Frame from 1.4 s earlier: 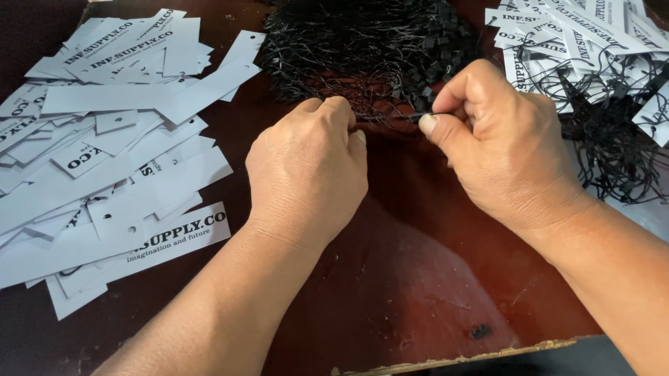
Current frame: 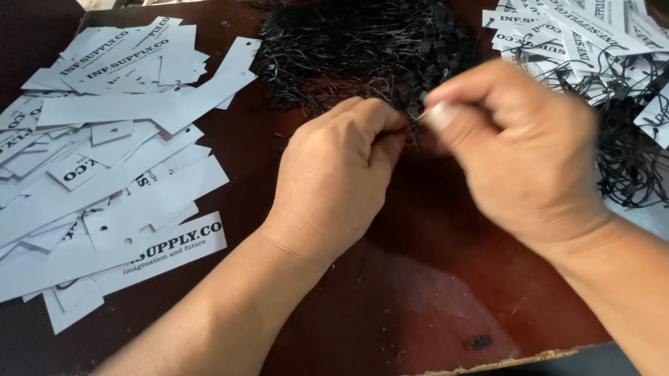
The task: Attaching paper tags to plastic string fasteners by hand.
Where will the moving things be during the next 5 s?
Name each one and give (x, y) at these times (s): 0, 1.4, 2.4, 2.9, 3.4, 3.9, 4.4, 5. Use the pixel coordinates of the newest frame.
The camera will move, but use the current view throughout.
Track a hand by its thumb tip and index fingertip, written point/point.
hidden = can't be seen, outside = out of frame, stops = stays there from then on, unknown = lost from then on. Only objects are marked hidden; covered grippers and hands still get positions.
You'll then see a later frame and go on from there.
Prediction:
white paper tag: (204, 99) (204, 99) (204, 99) (204, 99) (209, 95) (302, 150) (373, 188) (386, 175)
black string fastener: (416, 121) (388, 119) (397, 167) (399, 165) (404, 166) (399, 163) (395, 157) (402, 139)
left hand: (389, 139)/(399, 132) (376, 132)/(394, 107) (116, 137)/(83, 87) (158, 128)/(127, 83) (184, 128)/(176, 119) (274, 186)/(286, 127) (377, 191)/(394, 148) (373, 218)/(412, 142)
right hand: (440, 101)/(441, 97) (408, 151)/(387, 117) (394, 149)/(394, 161) (396, 147)/(396, 160) (399, 146)/(398, 160) (394, 146)/(398, 157) (398, 145)/(406, 154) (411, 139)/(407, 155)

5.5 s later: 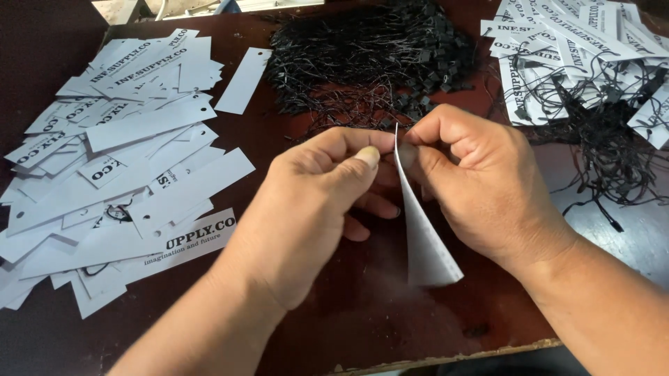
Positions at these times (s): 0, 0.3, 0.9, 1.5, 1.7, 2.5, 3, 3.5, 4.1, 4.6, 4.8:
white paper tag: (420, 221) (420, 217) (437, 213) (435, 207) (443, 206) (541, 38) (582, 23) outside (593, 32) stops
black string fastener: (399, 141) (394, 154) (391, 147) (395, 137) (392, 138) (463, 114) (574, 106) (611, 96) (631, 97) hidden hidden
left hand: (371, 157)/(401, 148) (386, 159)/(390, 163) (386, 151)/(383, 166) (386, 141)/(379, 152) (385, 143)/(376, 159) (395, 176)/(386, 186) (409, 199)/(400, 209) (426, 208)/(414, 223) (425, 201)/(406, 216) (404, 179)/(391, 197) (400, 182)/(386, 197)
right hand: (408, 147)/(406, 159) (398, 160)/(391, 175) (389, 163)/(389, 180) (411, 159)/(398, 165) (403, 167)/(394, 170) (511, 76)/(477, 90) (593, 67)/(594, 53) (646, 43)/(650, 43) (654, 38)/outside (484, 168)/(479, 150) (476, 175)/(472, 155)

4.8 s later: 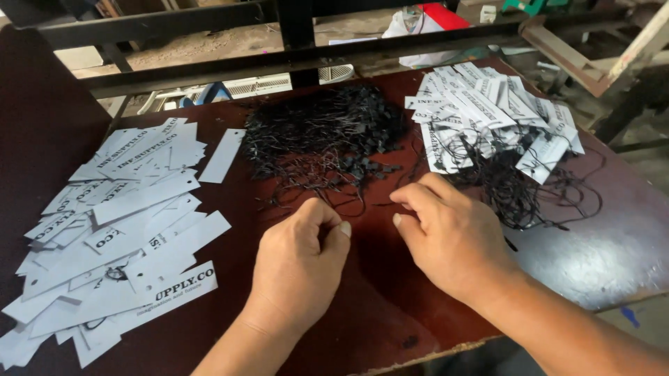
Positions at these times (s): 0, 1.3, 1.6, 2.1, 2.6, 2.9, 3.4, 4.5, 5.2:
black string fastener: hidden hidden hidden hidden (361, 173) (361, 173) (363, 181) (454, 220) (335, 228)
left hand: (341, 228)/(331, 241) (361, 245)/(347, 249) (362, 251)/(342, 256) (358, 237)/(344, 247) (360, 244)/(346, 252) (358, 239)/(343, 247) (361, 243)/(344, 251) (317, 190)/(320, 191) (352, 231)/(371, 179)
right hand: (402, 218)/(398, 202) (415, 241)/(394, 220) (409, 243)/(392, 223) (409, 245)/(397, 225) (386, 184)/(390, 161) (392, 182)/(393, 181) (388, 181)/(403, 192) (494, 205)/(490, 203) (351, 246)/(348, 232)

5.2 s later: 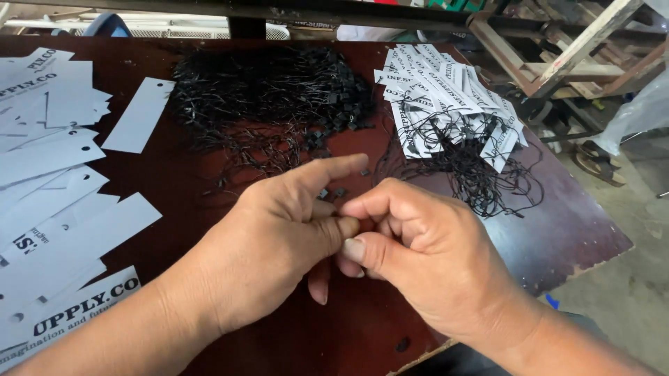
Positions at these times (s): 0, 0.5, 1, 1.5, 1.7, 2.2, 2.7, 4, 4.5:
white paper tag: (44, 157) (44, 157) (60, 154) (73, 152) (105, 151) (88, 159) (270, 181) (375, 286) (416, 255)
black string fastener: (350, 225) (366, 232) (379, 231) (378, 233) (377, 233) (377, 234) (382, 227) (351, 202) (341, 188)
left hand: (352, 225)/(365, 161) (274, 151)/(277, 122) (128, 116)/(83, 130) (65, 123)/(1, 116) (120, 134)/(55, 146) (73, 175)/(44, 189) (253, 183)/(265, 144) (345, 201)/(349, 212) (339, 191)/(326, 203)
right hand: (348, 243)/(344, 225) (374, 228)/(376, 239) (385, 230)/(385, 243) (387, 231)/(384, 240) (387, 229)/(385, 238) (392, 231)/(389, 239) (392, 212)/(393, 226) (361, 195)/(353, 216) (362, 227)/(339, 213)

